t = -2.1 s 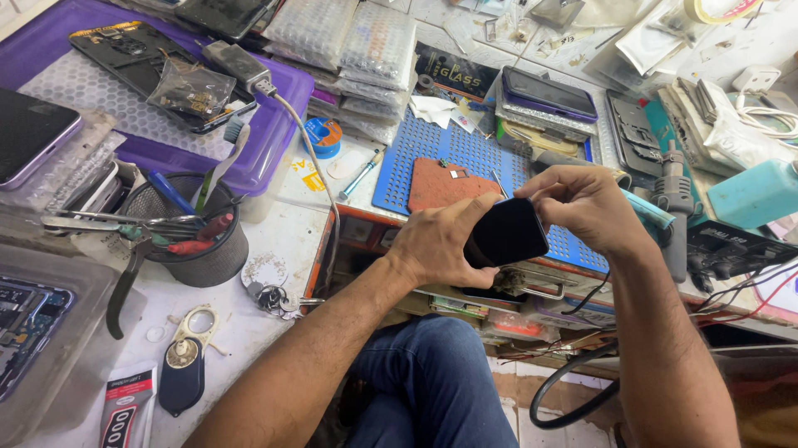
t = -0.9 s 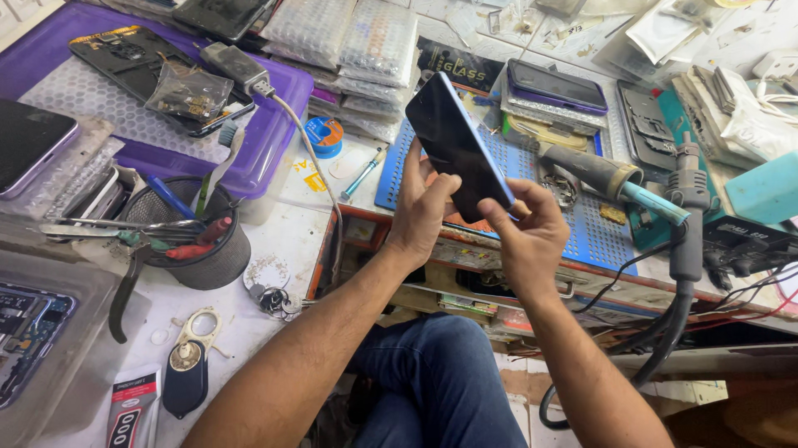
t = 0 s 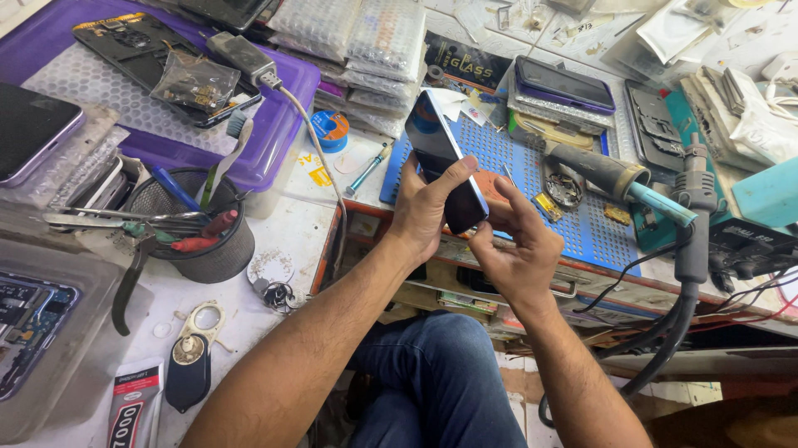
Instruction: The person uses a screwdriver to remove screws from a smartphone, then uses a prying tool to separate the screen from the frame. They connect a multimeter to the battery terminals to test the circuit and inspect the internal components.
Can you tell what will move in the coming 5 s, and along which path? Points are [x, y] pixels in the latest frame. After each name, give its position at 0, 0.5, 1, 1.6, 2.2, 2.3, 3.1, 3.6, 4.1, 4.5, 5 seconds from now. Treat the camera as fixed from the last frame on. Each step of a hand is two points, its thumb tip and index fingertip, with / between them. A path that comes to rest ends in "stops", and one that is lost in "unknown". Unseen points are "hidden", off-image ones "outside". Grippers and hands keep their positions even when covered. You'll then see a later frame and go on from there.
smartphone with black screen and exposed battery: [446, 158] [445, 154] [448, 149] [455, 149] [473, 163] [475, 163] [478, 168] [480, 169] [482, 167] stops
blue phone frame with camera cover: [456, 153] [458, 148] [469, 146] [483, 151] [504, 166] [506, 164] hidden hidden hidden hidden hidden
left hand: [470, 162]/[454, 140] [474, 164]/[444, 131] [479, 168]/[443, 118] [475, 160]/[447, 111] [490, 182]/[448, 117] [492, 183]/[448, 118] [507, 224]/[434, 126] [503, 227]/[437, 128] [498, 225]/[439, 126] [495, 228]/[441, 127] [490, 225]/[444, 127]
right hand: [479, 222]/[501, 177] [489, 219]/[492, 198] [491, 223]/[492, 197] [491, 228]/[486, 201] [501, 200]/[503, 168] [504, 193]/[514, 153] [507, 190]/[520, 143] [509, 178]/[523, 106] [514, 170]/[521, 111] [524, 146]/[526, 118] [539, 145]/[534, 129]

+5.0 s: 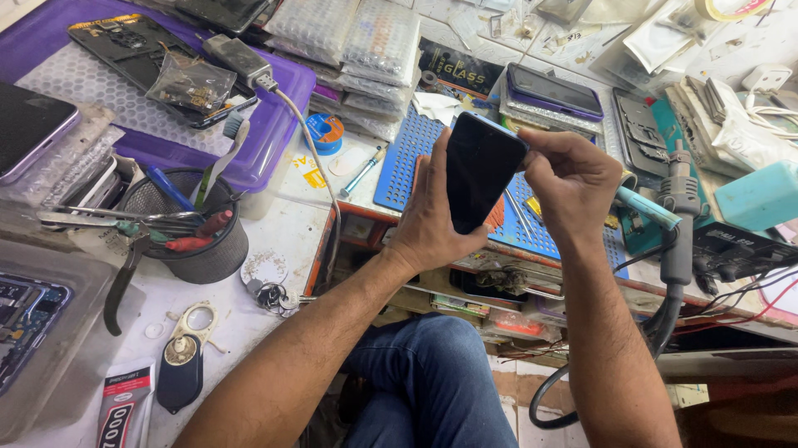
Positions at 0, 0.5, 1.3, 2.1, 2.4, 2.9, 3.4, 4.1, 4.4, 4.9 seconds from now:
smartphone with black screen and exposed battery: [481, 173] [488, 172] [497, 186] [504, 193] [505, 194] [509, 198] [510, 193] [436, 168] [436, 183] [435, 190]
blue phone frame with camera cover: hidden hidden hidden hidden hidden hidden hidden [440, 168] [436, 183] [435, 190]
left hand: [484, 228]/[439, 132] [481, 223]/[446, 127] [470, 223]/[468, 139] [465, 227]/[485, 153] [461, 225]/[488, 157] [467, 209]/[505, 163] [466, 214]/[497, 155] [445, 200]/[445, 145] [426, 179]/[461, 151] [363, 137]/[450, 145]
right hand: [530, 151]/[526, 135] [543, 149]/[538, 139] [553, 182]/[521, 139] [538, 166]/[515, 148] [541, 160]/[524, 154] [556, 175]/[534, 163] [549, 165]/[532, 147] [452, 245]/[457, 200] [434, 258]/[461, 206] [433, 265]/[476, 206]

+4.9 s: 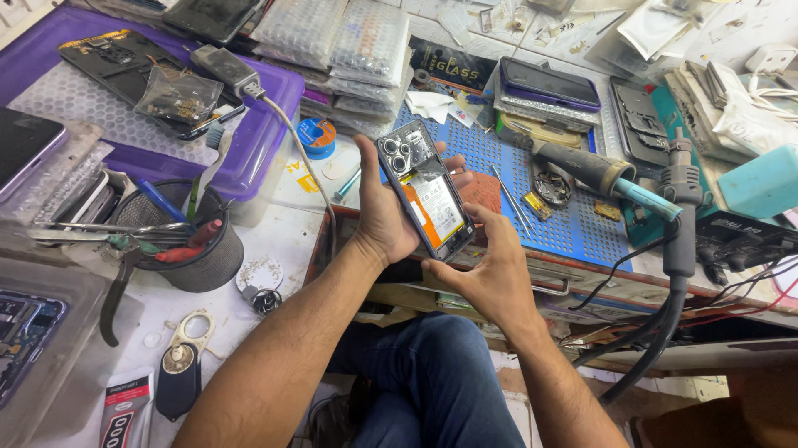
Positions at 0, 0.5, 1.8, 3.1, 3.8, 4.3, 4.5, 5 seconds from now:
smartphone with black screen and exposed battery: [426, 190] [427, 189] [429, 197] [439, 202] [436, 203] [432, 194] [437, 199] [438, 200]
blue phone frame with camera cover: [426, 190] [427, 189] [428, 198] [437, 203] [433, 203] [431, 194] [435, 199] [436, 200]
left hand: [350, 141]/[441, 145] [355, 140]/[443, 144] [371, 147]/[458, 159] [387, 149]/[464, 167] [378, 148]/[462, 160] [378, 149]/[454, 159] [383, 148]/[459, 159] [386, 149]/[461, 158]
right hand: [427, 266]/[469, 205] [428, 266]/[469, 209] [421, 206]/[420, 188] [425, 200]/[427, 187] [443, 214]/[452, 177] [415, 257]/[442, 186] [404, 250]/[431, 186] [404, 247]/[430, 184]

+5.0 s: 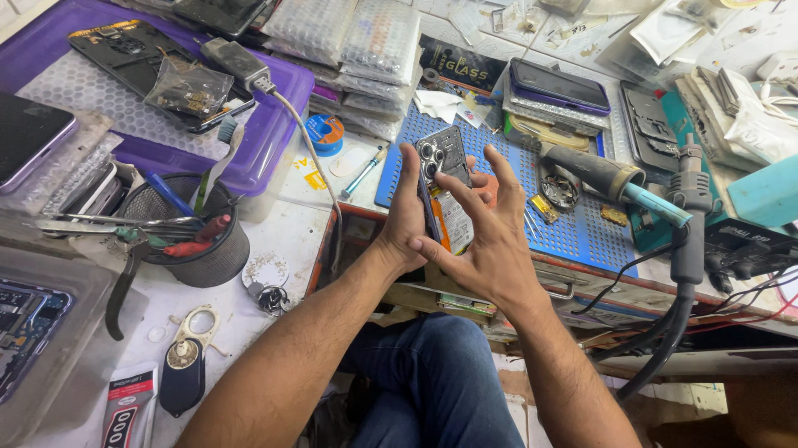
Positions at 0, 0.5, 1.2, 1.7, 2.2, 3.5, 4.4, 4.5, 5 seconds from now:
smartphone with black screen and exposed battery: [449, 199] [447, 197] [441, 200] [439, 202] [439, 204] [468, 209] [462, 203] [460, 202] [457, 208]
blue phone frame with camera cover: [449, 199] [447, 197] [481, 172] [482, 99] [397, 53] stops
left hand: [398, 147]/[473, 158] [394, 146]/[470, 156] [371, 146]/[456, 152] [373, 149]/[457, 155] [380, 142]/[463, 159] [398, 136]/[458, 162] [425, 157]/[415, 177] [418, 152]/[410, 178] [412, 149]/[408, 171]
right hand: [414, 246]/[442, 183] [427, 258]/[472, 185] [492, 235]/[508, 190] [477, 158]/[522, 111] [367, 69]/[436, 48] [493, 262]/[531, 208] [501, 228]/[495, 193] [490, 211]/[481, 192] [444, 194]/[442, 191]

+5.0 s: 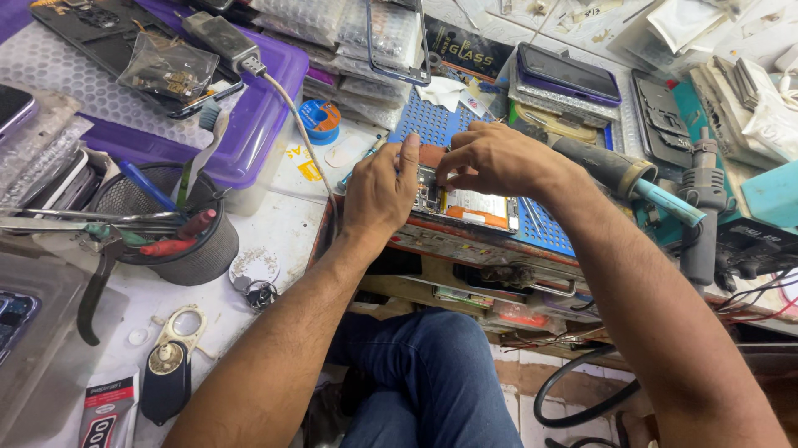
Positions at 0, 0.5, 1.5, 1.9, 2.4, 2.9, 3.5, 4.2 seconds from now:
right hand: [445, 188]/[443, 184] [444, 187]/[440, 184] [451, 191]/[453, 175] [443, 190]/[443, 176] [456, 199]/[437, 184] [451, 201]/[448, 183] [451, 170]/[452, 161] [477, 244]/[483, 169]

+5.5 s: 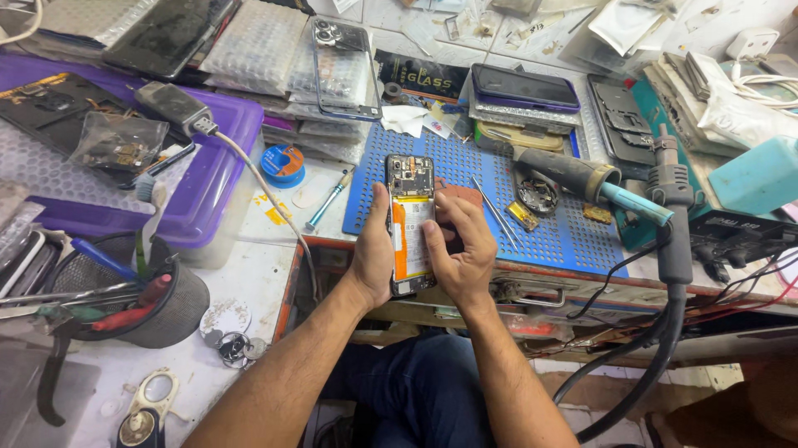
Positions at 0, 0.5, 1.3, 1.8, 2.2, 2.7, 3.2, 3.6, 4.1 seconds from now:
left hand: [376, 184]/[441, 186] [388, 188]/[436, 186] [392, 191]/[443, 191] [401, 195]/[454, 209] [404, 198]/[458, 214] [401, 195]/[454, 209] [400, 196]/[452, 213] [405, 194]/[451, 220] [405, 192]/[456, 208]
right hand: [430, 222]/[441, 194] [428, 224]/[438, 195] [426, 226]/[436, 198] [436, 219]/[452, 196] [454, 211]/[456, 200] [449, 215]/[453, 201] [438, 219]/[442, 200] stops

